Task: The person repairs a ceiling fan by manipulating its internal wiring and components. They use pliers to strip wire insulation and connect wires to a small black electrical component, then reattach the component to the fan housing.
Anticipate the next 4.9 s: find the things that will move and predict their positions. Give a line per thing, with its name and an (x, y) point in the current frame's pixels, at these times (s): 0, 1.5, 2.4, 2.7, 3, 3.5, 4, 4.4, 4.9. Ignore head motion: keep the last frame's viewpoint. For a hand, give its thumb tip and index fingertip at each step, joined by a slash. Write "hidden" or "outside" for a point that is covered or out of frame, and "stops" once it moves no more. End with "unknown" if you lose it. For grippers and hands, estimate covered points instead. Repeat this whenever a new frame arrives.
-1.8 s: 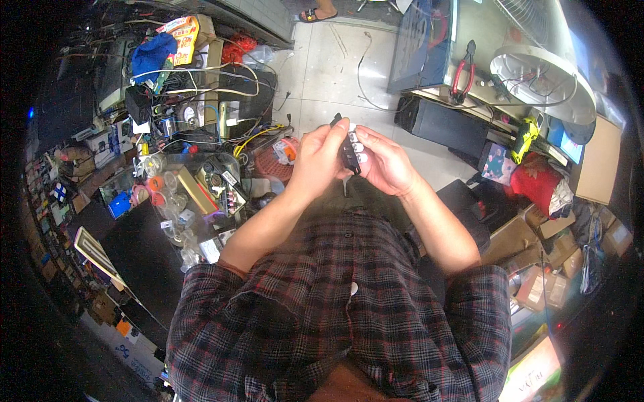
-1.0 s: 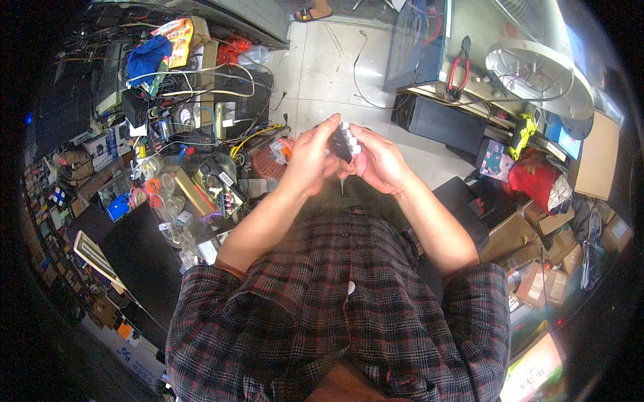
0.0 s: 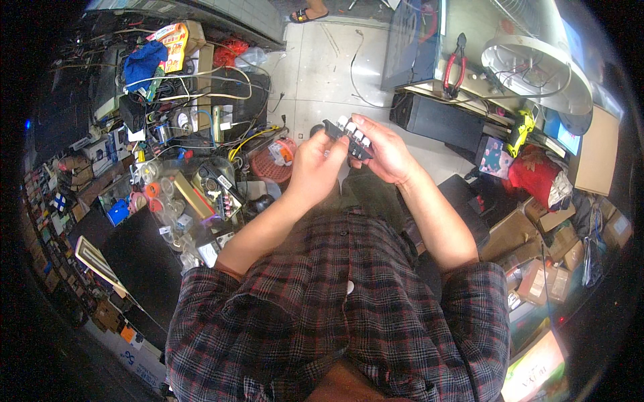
black fan switch with white buttons: (350, 140) (345, 129) (344, 127) (346, 128) (348, 129) (344, 119) (349, 105) (343, 103) (341, 107)
red-handled pliers: (457, 62) (457, 62) (457, 62) (457, 62) (457, 62) (457, 62) (456, 58) (453, 71) (399, 140)
left hand: (347, 140)/(350, 143) (351, 135)/(339, 135) (351, 134)/(337, 133) (354, 135)/(337, 132) (353, 138)/(337, 131) (347, 118)/(346, 117) (340, 101)/(347, 108) (338, 102)/(341, 108) (346, 111)/(345, 117)
right hand: (360, 117)/(342, 124) (362, 116)/(344, 116) (363, 115)/(348, 124) (362, 118)/(348, 129) (363, 119)/(351, 130) (432, 83)/(450, 77) (444, 70)/(460, 64) (437, 83)/(451, 85) (400, 158)/(406, 152)

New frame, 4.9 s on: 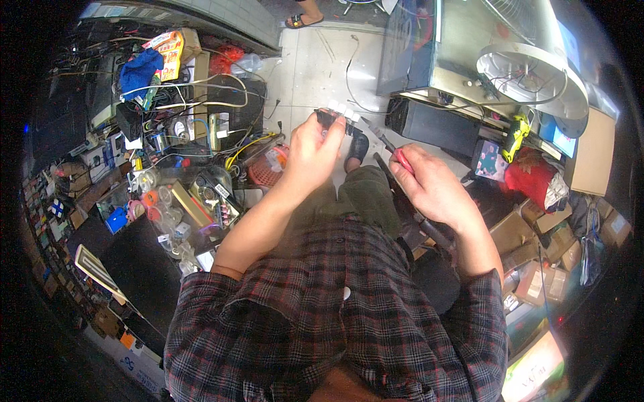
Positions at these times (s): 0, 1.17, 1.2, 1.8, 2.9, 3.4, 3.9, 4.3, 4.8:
black fan switch with white buttons: (337, 118) (340, 127) (340, 126) (342, 129) (334, 128) stops
red-handled pliers: (394, 152) (377, 158) stops
left hand: (342, 122)/(340, 127) (344, 128)/(338, 133) (345, 128)/(338, 132) (345, 133)/(337, 132) (339, 138)/(329, 131) (336, 144)/(325, 130) (337, 138)/(328, 132) stops
right hand: (396, 168)/(402, 162) (380, 173)/(385, 165) (379, 173)/(385, 165) (377, 174)/(383, 168) (372, 169)/(378, 163) (370, 170)/(378, 164) (367, 171)/(374, 166) (368, 170)/(375, 167) (372, 173)/(377, 169)

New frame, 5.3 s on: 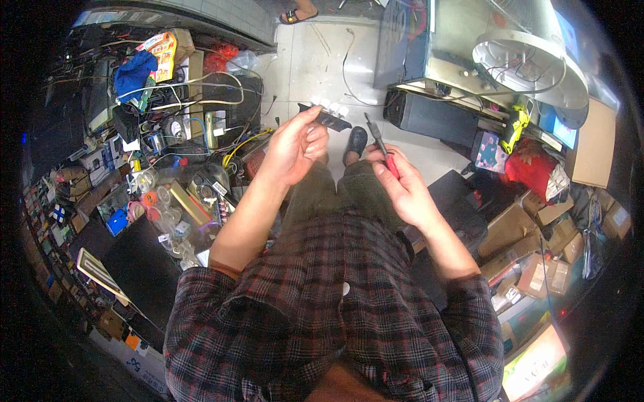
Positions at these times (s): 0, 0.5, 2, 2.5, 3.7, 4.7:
black fan switch with white buttons: (327, 117) (312, 116) (315, 122) (316, 125) (343, 141) (347, 147)
red-handled pliers: (386, 155) (369, 158) (361, 156) (359, 154) (375, 164) (380, 169)
left hand: (313, 108)/(317, 119) (305, 123)/(312, 134) (304, 126)/(316, 138) (304, 126)/(319, 140) (319, 123)/(336, 139) (327, 125)/(340, 151)
right hand: (378, 169)/(371, 160) (370, 175)/(366, 161) (364, 171)/(357, 164) (360, 170)/(355, 165) (359, 171)/(366, 172) (362, 177)/(373, 178)

